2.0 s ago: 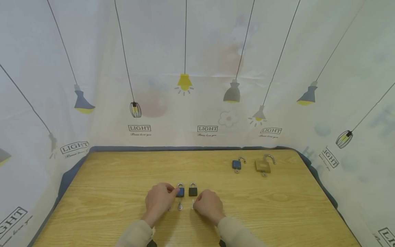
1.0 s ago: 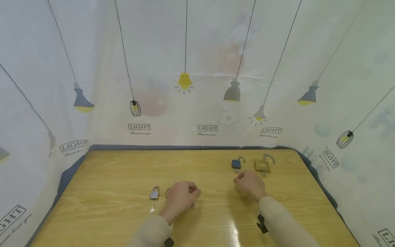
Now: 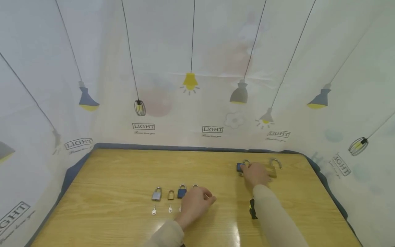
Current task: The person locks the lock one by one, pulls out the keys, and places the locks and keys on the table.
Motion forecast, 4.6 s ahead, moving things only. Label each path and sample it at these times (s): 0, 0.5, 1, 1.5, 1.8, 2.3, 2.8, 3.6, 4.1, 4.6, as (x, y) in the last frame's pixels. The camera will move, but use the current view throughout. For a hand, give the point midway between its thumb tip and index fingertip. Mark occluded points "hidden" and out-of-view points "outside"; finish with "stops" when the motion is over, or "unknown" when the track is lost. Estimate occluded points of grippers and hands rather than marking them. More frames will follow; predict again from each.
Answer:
large blue padlock: (241, 167) (240, 167) (240, 168) (238, 169) (235, 170) (218, 184) (214, 189) stops
silver key of the blue padlock: (241, 174) hidden hidden hidden (236, 179) (219, 193) (214, 201) stops
left hand: (214, 194) (213, 196) (209, 197) (208, 197) (206, 193) (208, 177) (219, 172) (211, 174) (212, 175) (212, 178)
right hand: (242, 167) (240, 168) (239, 170) (236, 170) (232, 169) (217, 180) (210, 188) stops

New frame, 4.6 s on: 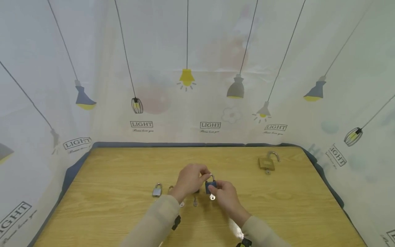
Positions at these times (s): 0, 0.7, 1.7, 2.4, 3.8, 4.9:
silver key of the blue padlock: (212, 197) (209, 196) (215, 194) (214, 195) (215, 198) (214, 205)
left hand: (211, 173) (209, 171) (212, 189) (215, 192) (215, 198) (214, 207)

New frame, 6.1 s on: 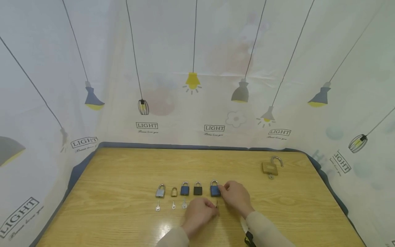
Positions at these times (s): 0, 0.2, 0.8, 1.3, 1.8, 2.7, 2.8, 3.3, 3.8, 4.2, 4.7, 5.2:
large brass padlock: (270, 167) (270, 167) (270, 167) (270, 167) (270, 167) (270, 167) (270, 167) (269, 167) (269, 168) (268, 169) (268, 169) (251, 171)
silver key of the brass padlock: (271, 177) (271, 177) (271, 177) (271, 177) (271, 177) hidden hidden hidden hidden hidden hidden (253, 180)
left hand: (216, 207) (216, 204) (214, 202) (214, 203) (215, 200) (197, 190) (196, 190) (195, 191) (195, 191) (194, 192) (193, 192) (193, 187)
right hand: (221, 186) (227, 187) (234, 190) (234, 190) (235, 190) (261, 168) (265, 167) (268, 169) (266, 169) (265, 170) (264, 170) (249, 168)

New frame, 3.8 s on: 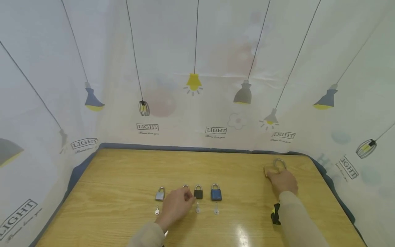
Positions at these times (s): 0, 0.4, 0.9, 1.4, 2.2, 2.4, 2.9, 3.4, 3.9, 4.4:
large brass padlock: (272, 172) (271, 173) (271, 173) (254, 175) (219, 191) (215, 194) (213, 196) stops
silver key of the brass padlock: hidden hidden hidden (255, 184) (223, 203) (218, 208) (213, 212) stops
left hand: (195, 195) (194, 196) (194, 195) (194, 190) (206, 170) (212, 168) (217, 171) (222, 172) (224, 177) (211, 173)
right hand: (269, 173) (268, 174) (267, 174) (252, 172) (219, 185) (215, 189) (210, 194) (210, 193) (210, 191) (213, 191)

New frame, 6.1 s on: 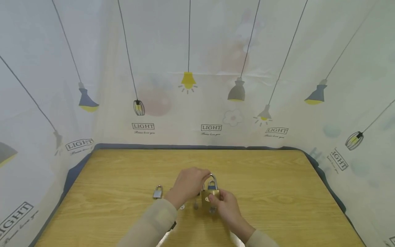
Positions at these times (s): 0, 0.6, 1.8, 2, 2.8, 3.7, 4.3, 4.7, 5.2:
large brass padlock: (211, 197) (212, 196) (212, 193) (212, 194) (213, 195) (218, 188) stops
silver key of the brass padlock: (212, 210) (214, 209) (215, 207) (214, 207) (215, 208) (218, 200) stops
left hand: (209, 174) (211, 175) (210, 175) (210, 175) (211, 173) (214, 198) (219, 197) stops
right hand: (209, 190) (211, 189) (210, 187) (210, 187) (212, 189) (217, 182) stops

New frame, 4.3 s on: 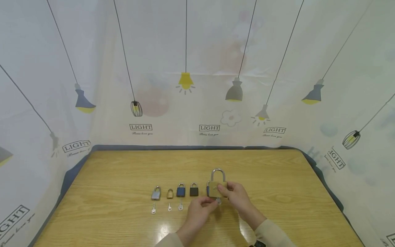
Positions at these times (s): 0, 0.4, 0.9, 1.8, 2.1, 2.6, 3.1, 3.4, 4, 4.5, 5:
large brass padlock: (217, 189) (217, 190) (217, 190) (215, 190) (217, 187) (220, 186) (230, 186) (232, 187) stops
silver key of the brass padlock: (218, 201) (218, 201) (218, 202) (215, 203) (216, 204) (220, 211) (228, 212) (231, 213) (232, 212) (234, 209) (234, 206)
left hand: (217, 197) (218, 197) (218, 198) (216, 201) (216, 204) (218, 209) (226, 211) (229, 212) (230, 211) (232, 209) (233, 207)
right hand: (217, 182) (217, 183) (217, 184) (215, 184) (217, 181) (219, 180) (229, 181) (230, 183) (235, 186) (235, 186) (237, 182)

